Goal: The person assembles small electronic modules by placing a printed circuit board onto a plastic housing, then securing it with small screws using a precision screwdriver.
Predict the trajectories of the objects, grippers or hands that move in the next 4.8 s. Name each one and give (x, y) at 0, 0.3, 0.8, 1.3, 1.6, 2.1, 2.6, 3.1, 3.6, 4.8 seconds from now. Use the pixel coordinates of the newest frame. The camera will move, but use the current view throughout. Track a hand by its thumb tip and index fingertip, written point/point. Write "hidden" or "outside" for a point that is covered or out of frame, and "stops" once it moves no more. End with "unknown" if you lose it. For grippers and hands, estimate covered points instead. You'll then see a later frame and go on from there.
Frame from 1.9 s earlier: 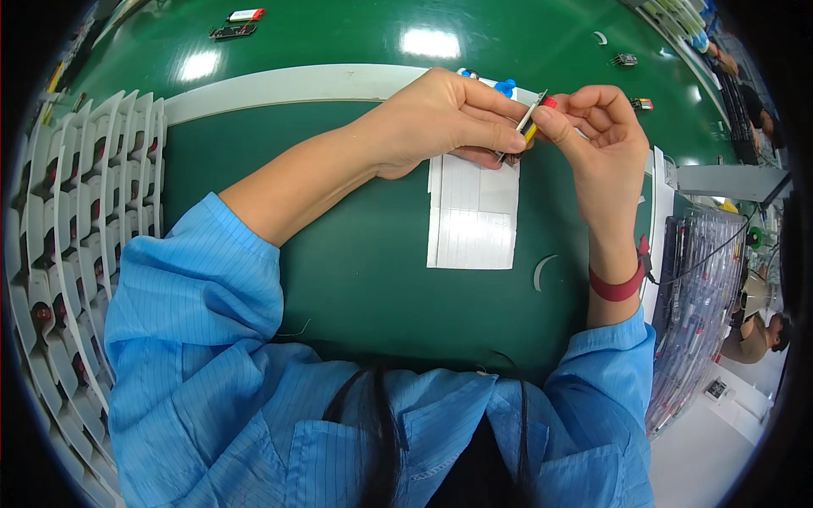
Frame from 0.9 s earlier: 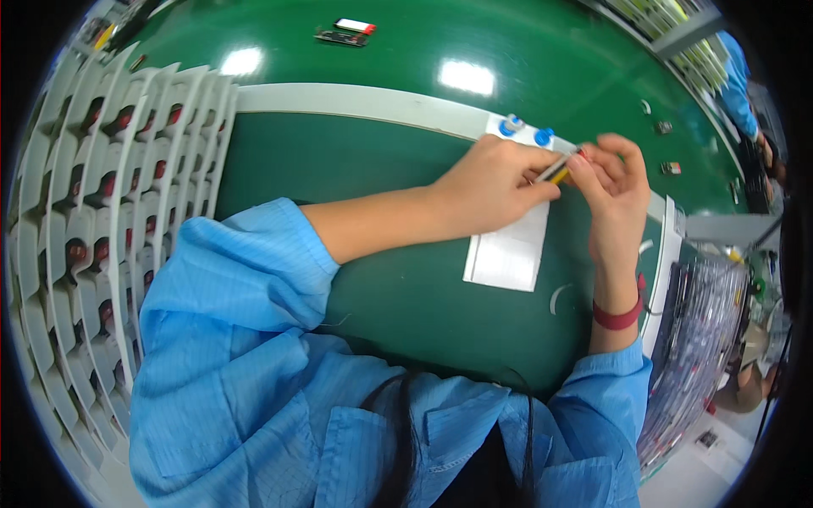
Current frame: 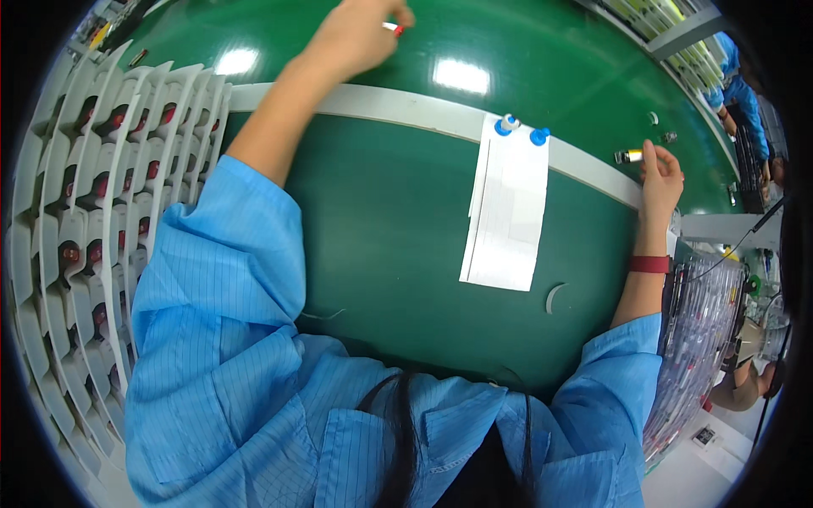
circuit board with battery: (630, 156) (638, 164) (656, 186) stops
circuit board with battery: (393, 28) (393, 34) (570, 190) (549, 148) (546, 167) (548, 187) (542, 175) (548, 173) (549, 198) (563, 193)
white adhesive tape strip: hidden hidden hidden hidden hidden (566, 166) (555, 160) (554, 164) (554, 189) (569, 182)
left hand: (395, 29)/(403, 25) (380, 30)/(386, 23) (548, 164)/(558, 144) (546, 131)/(546, 129) (531, 149)/(537, 137) (550, 155)/(549, 164) (543, 141)/(545, 152) (544, 148)/(547, 154) (548, 164)/(554, 180) (561, 197)/(566, 195)
right hand: (644, 143)/(649, 147) (656, 151)/(661, 154) (589, 167)/(585, 146) (516, 208)/(519, 183) (526, 227)/(521, 211) (593, 171)/(606, 161) (581, 167)/(592, 165) (576, 170)/(592, 170) (583, 184)/(589, 170) (579, 178)/(593, 168)

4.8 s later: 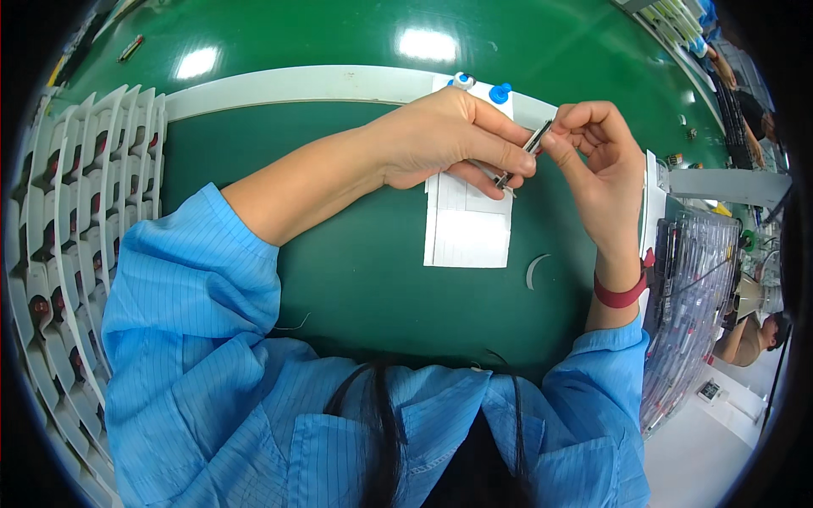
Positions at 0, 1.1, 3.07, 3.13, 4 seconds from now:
circuit board with battery: (525, 154) (531, 150) (533, 132) (533, 132) (538, 137)
white adhesive tape strip: (536, 141) (544, 137) (633, 89) stops
left hand: (529, 159)/(536, 156) (535, 149)/(538, 153) (529, 151)/(532, 126) (531, 153)/(533, 128) (536, 174)/(541, 124)
right hand: (549, 135)/(563, 123) (560, 129)/(577, 116) (554, 130)/(564, 106) (555, 127)/(565, 109) (567, 117)/(585, 99)

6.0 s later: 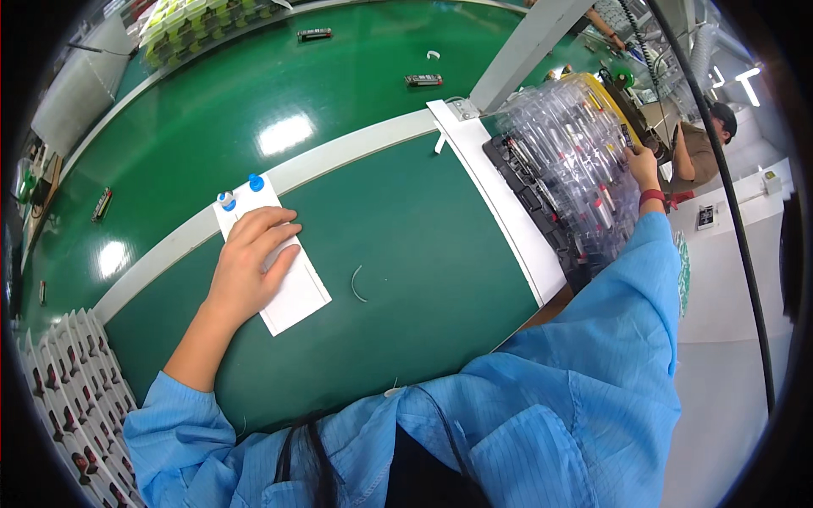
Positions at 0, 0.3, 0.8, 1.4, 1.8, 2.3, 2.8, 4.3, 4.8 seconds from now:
circuit board with battery: (629, 142) (561, 131) (258, 174) (253, 171) (273, 170) (273, 191) (281, 194) (286, 193) (277, 225)
white adhesive tape strip: hidden hidden hidden hidden hidden (264, 206) (278, 188) (271, 196) (265, 226)
right hand: (625, 148)/(630, 151) (574, 128)/(563, 128) (275, 178)/(274, 157) (283, 176)/(288, 159) (269, 252)/(259, 236) (290, 194)/(293, 159) (296, 167)/(305, 151) (288, 175)/(297, 156) (288, 189)/(284, 164)

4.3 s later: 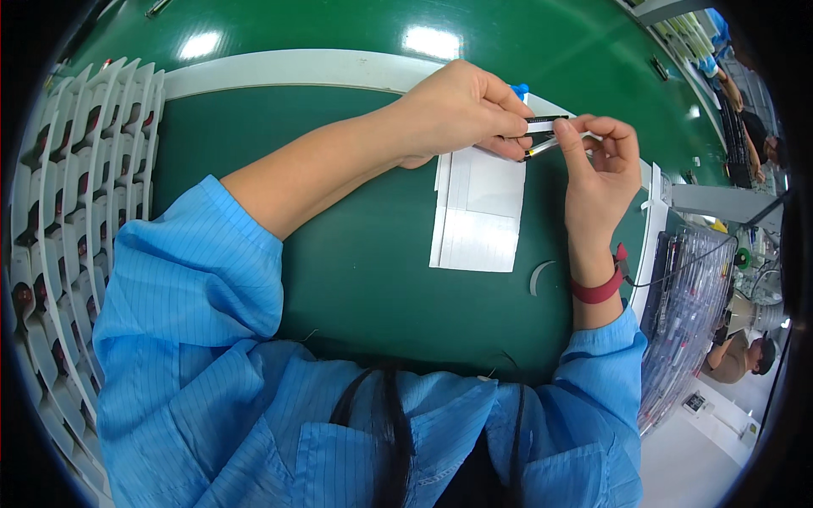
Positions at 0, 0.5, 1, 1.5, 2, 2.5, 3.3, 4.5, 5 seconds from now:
circuit board with battery: (542, 133) (538, 165) (540, 164) (545, 151) (551, 136) (550, 157) (554, 113) (560, 144) (571, 147)
white adhesive tape strip: (540, 127) (524, 158) (534, 145) (541, 137) (548, 128) (551, 147) (674, 149) stops
left hand: (526, 128)/(525, 124) (538, 161)/(541, 177) (547, 162)/(540, 172) (550, 155)/(550, 165) (548, 142)/(552, 155) (549, 160)/(545, 173) (538, 100)/(553, 113) (546, 163)/(549, 144) (556, 188)/(559, 167)
right hand: (561, 123)/(582, 117) (570, 143)/(584, 119) (565, 142)/(582, 124) (566, 138)/(591, 127) (576, 134)/(605, 128) (568, 146)/(585, 140) (604, 131)/(581, 95) (571, 132)/(583, 122) (570, 140)/(593, 113)

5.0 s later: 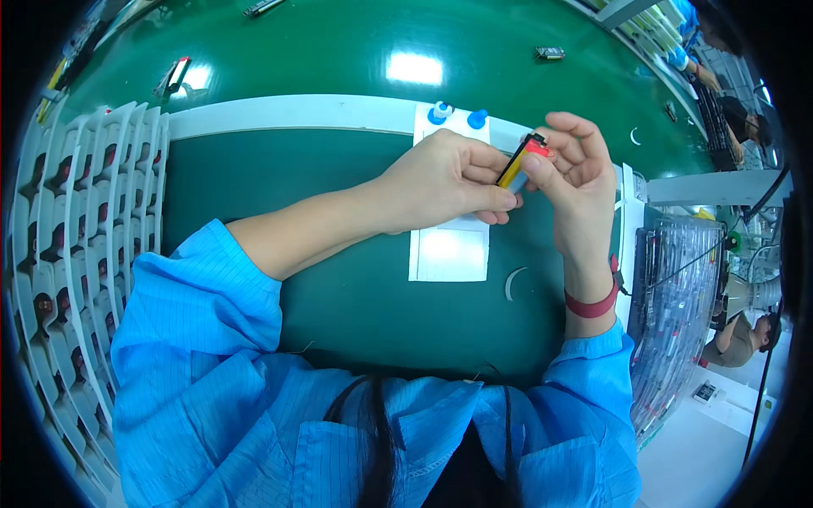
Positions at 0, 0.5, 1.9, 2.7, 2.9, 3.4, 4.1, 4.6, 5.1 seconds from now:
circuit board with battery: (522, 161) (599, 134) (648, 168) stops
circuit board with battery: hidden hidden (658, 387) (511, 147) (489, 141) (501, 158) (508, 169) stops
left hand: (518, 199)/(522, 180) (501, 159)/(503, 151) (469, 152)/(474, 146) (487, 116)/(500, 150) (478, 122)/(491, 137) (486, 156)/(491, 147) (493, 154)/(502, 154) (490, 155)/(494, 153) (488, 161)/(493, 155)
right hand: (526, 154)/(548, 126) (615, 137)/(619, 136) (657, 398)/(664, 384) (521, 141)/(521, 109) (487, 195)/(477, 184) (491, 242)/(492, 222) (544, 174)/(553, 147) (523, 166)/(538, 146) (533, 162)/(548, 145)

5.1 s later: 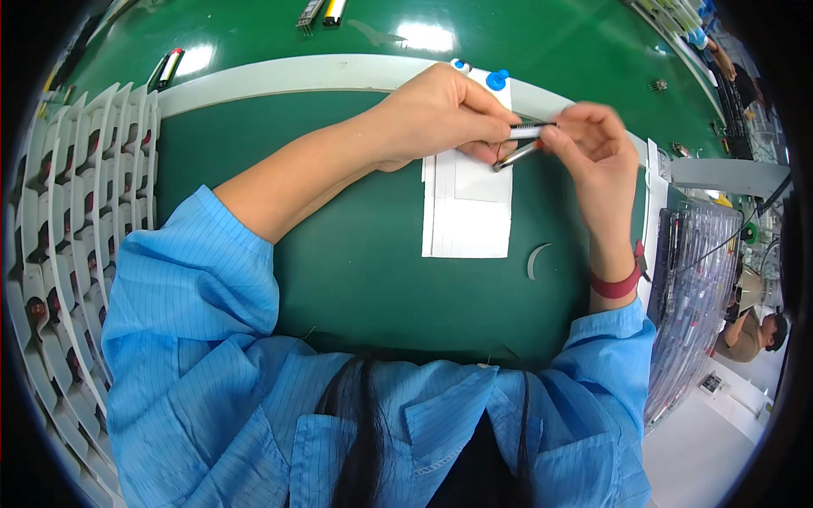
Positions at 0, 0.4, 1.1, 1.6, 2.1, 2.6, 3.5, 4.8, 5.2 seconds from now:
white adhesive tape strip: (526, 132) (531, 127) (535, 122) (536, 110) (536, 122) (540, 121) (541, 131) (539, 113) (540, 118)
left hand: (507, 128)/(511, 122) (516, 142)/(526, 152) (525, 139)/(531, 148) (525, 125)/(535, 140) (529, 132)/(533, 145) (529, 131)/(536, 142) (535, 139)/(538, 150) (527, 124)/(537, 133) (527, 134)/(536, 146)
right hand: (554, 131)/(570, 113) (546, 122)/(559, 100) (545, 138)/(561, 127) (541, 133)/(556, 124) (551, 118)/(576, 96) (555, 117)/(589, 88) (557, 120)/(581, 105) (558, 112)/(581, 92) (563, 108)/(587, 106)

